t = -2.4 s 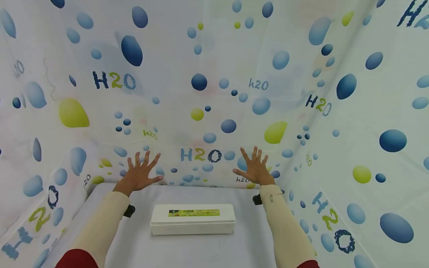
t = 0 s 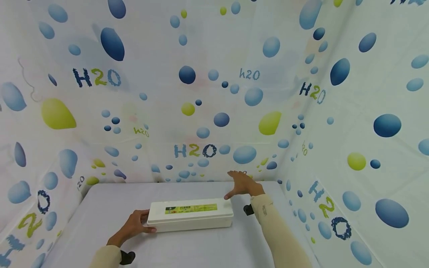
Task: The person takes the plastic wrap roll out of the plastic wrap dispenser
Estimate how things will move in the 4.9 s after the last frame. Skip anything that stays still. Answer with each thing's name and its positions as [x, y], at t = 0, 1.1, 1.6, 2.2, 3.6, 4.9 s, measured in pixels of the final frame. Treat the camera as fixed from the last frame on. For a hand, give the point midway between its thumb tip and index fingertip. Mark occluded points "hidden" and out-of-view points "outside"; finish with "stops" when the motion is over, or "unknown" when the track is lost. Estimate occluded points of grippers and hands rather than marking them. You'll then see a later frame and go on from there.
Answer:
white dispenser lid with yellow-green label: [190, 209] [190, 209] [189, 209] [190, 208] [202, 192] [231, 190]
right hand: [221, 185] [214, 208] [215, 209] [215, 208] [225, 201] [248, 208]

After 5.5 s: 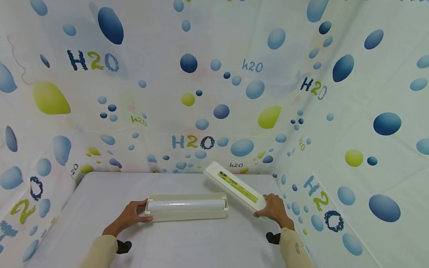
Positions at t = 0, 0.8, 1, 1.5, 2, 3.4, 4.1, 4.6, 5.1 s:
white dispenser lid with yellow-green label: [237, 188] [247, 196] [249, 199] [250, 206] [249, 207] [243, 212] stops
right hand: [253, 206] [259, 218] [261, 221] [263, 227] [262, 232] [257, 210] [227, 192] [214, 199] [212, 203]

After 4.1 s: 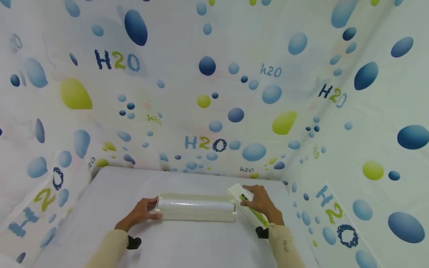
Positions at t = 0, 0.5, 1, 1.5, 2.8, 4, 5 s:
clear plastic wrap roll: [196, 206] [196, 206] [196, 206] [195, 206] [196, 206] [200, 186] [194, 186]
right hand: [237, 195] [224, 201] [221, 205] [218, 208] [219, 203] [223, 189] [213, 187]

